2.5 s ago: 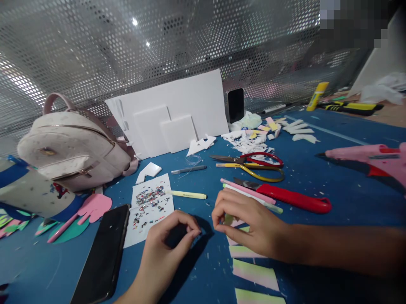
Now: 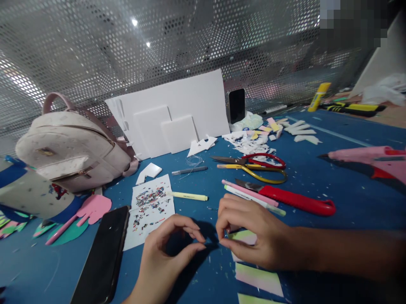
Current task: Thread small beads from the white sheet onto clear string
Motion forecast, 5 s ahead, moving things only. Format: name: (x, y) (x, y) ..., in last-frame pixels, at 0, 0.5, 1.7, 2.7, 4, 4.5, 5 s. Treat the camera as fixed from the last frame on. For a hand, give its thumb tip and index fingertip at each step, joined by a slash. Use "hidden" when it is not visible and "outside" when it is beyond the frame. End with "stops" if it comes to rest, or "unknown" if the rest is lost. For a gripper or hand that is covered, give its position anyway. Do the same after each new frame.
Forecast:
clear string: (213, 244) (215, 246) (220, 218) (213, 236) (215, 231) (213, 235) (213, 240)
left hand: (202, 239)/(199, 233) (208, 244)/(208, 242) (205, 260)/(213, 261) (199, 250)/(205, 250) (197, 232)/(194, 231) (198, 236)/(195, 228) (202, 238)/(199, 232)
right hand: (224, 235)/(224, 243) (222, 238)/(223, 244) (227, 199)/(230, 202) (222, 246)/(220, 253) (222, 227)/(223, 232) (221, 229)/(222, 236) (221, 235)/(222, 242)

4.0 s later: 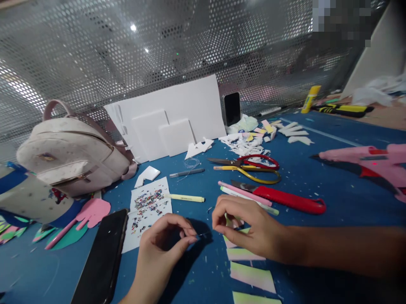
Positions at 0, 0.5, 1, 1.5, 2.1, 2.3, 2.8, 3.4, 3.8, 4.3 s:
clear string: (209, 231) (208, 234) (208, 240) (209, 245) (212, 248) (212, 252) (211, 253) (206, 238) (206, 244) (207, 243)
small blue bead: (198, 237) (200, 240) (202, 242) (206, 247) hidden hidden hidden hidden hidden hidden
left hand: (193, 233)/(190, 231) (194, 236)/(191, 228) (197, 238)/(195, 232) (204, 243)/(202, 241) (211, 249)/(213, 255) (211, 250)/(212, 256) (209, 251)/(210, 253) (197, 240)/(200, 244) (196, 238)/(198, 240) (194, 242)/(193, 251)
right hand: (216, 227)/(217, 231) (215, 229)/(217, 235) (215, 235)/(216, 241) (214, 239)/(215, 243) (215, 243)/(216, 249) (215, 247)/(212, 250) (214, 248)/(217, 254) (219, 234)/(204, 232) (212, 240)/(211, 245) (212, 237)/(213, 244)

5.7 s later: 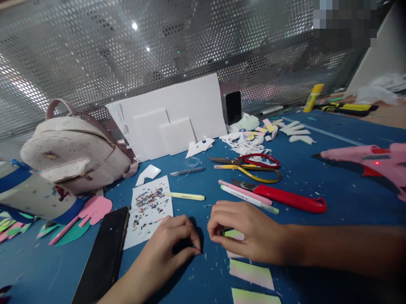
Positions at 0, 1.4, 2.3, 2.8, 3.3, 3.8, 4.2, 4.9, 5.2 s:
clear string: (207, 241) (207, 237) (208, 240) (212, 251) (217, 233) (213, 234) (209, 241) (210, 224) (209, 224)
left hand: (199, 245)/(201, 253) (197, 234)/(195, 229) (199, 238)/(201, 238) (213, 246)/(204, 249) (216, 273)/(225, 272) (201, 244)/(208, 243) (199, 233)/(200, 233) (205, 242)/(201, 235) (197, 238)/(197, 241)
right hand: (214, 236)/(216, 241) (217, 233)/(217, 239) (216, 236)/(217, 241) (213, 244)/(213, 250) (218, 213)/(216, 215) (215, 230)/(210, 230) (210, 245)/(209, 243) (210, 220)/(213, 224) (211, 221)/(214, 225)

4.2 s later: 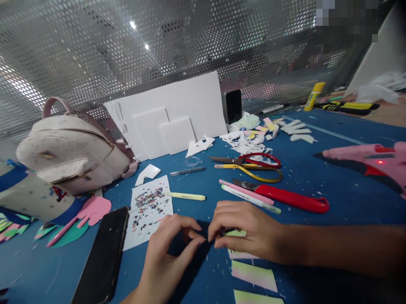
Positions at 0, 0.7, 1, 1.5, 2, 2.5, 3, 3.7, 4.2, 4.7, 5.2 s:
clear string: (211, 242) (212, 225) (211, 225) (211, 228) (213, 228) (220, 242) (221, 248) (216, 242) (218, 246) (218, 246) (215, 242)
small shiny bead: hidden hidden hidden (199, 235) (205, 241) (217, 251) (219, 255) (215, 253) (213, 248) (215, 251) hidden
left hand: (201, 234)/(202, 234) (206, 242)/(202, 236) (198, 238)/(198, 242) (198, 232)/(199, 236) (203, 236)/(201, 243) (217, 247)/(211, 244) (220, 251)/(213, 245) (217, 249)/(207, 242) (213, 244)/(207, 242) (214, 246)/(214, 253) (214, 245)/(213, 245)
right hand: (212, 247)/(211, 244) (211, 221)/(215, 225) (213, 222)/(216, 225) (214, 223)/(217, 227) (216, 224)/(218, 228) (223, 236)/(227, 242) (224, 243)/(225, 249) (222, 239)/(225, 243) (229, 243)/(226, 246) (223, 241)/(224, 246) (222, 239)/(222, 243)

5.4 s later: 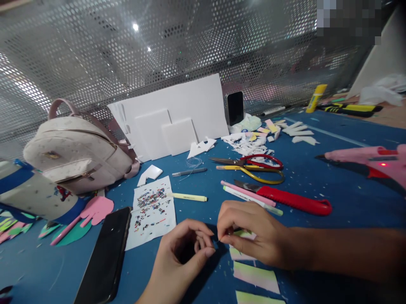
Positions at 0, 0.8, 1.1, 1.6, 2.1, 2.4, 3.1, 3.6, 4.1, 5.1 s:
clear string: (216, 241) (216, 250) (218, 241) (229, 205) (230, 205) (227, 206) (225, 214) (223, 221) (219, 215) (221, 236)
left hand: (215, 243)/(213, 238) (218, 246)/(208, 243) (218, 247)/(216, 243) (219, 256)/(228, 264) (223, 261)/(231, 269) (227, 268)/(233, 274) (237, 293)/(242, 291) (238, 294)/(246, 294) (231, 295)/(244, 302) (202, 251)/(214, 259)
right hand: (224, 239)/(224, 243) (218, 251)/(215, 251) (221, 234)/(220, 238) (220, 203)/(223, 207) (222, 206)/(225, 207) (219, 206)/(223, 207) (216, 213)/(218, 209) (219, 215)/(218, 219) (216, 213)/(218, 215) (219, 232)/(212, 229)

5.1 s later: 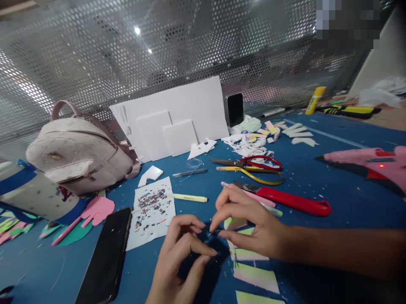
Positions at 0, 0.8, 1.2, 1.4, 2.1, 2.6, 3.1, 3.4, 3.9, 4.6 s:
clear string: (221, 236) (211, 235) (214, 251) (215, 249) (214, 248) (211, 240) stops
left hand: (202, 251)/(214, 259) (211, 244)/(219, 258) (212, 244)/(218, 257) (210, 243)/(216, 255) (210, 247)/(214, 257) (164, 214)/(167, 217) (166, 217)/(167, 226) (157, 205)/(158, 210) (156, 201)/(162, 204) (161, 203)/(164, 207)
right hand: (219, 232)/(213, 229) (221, 258)/(217, 261) (219, 254)/(215, 254) (218, 258)/(217, 251) (217, 252)/(216, 251) (217, 239)/(219, 244) (217, 239)/(220, 247) stops

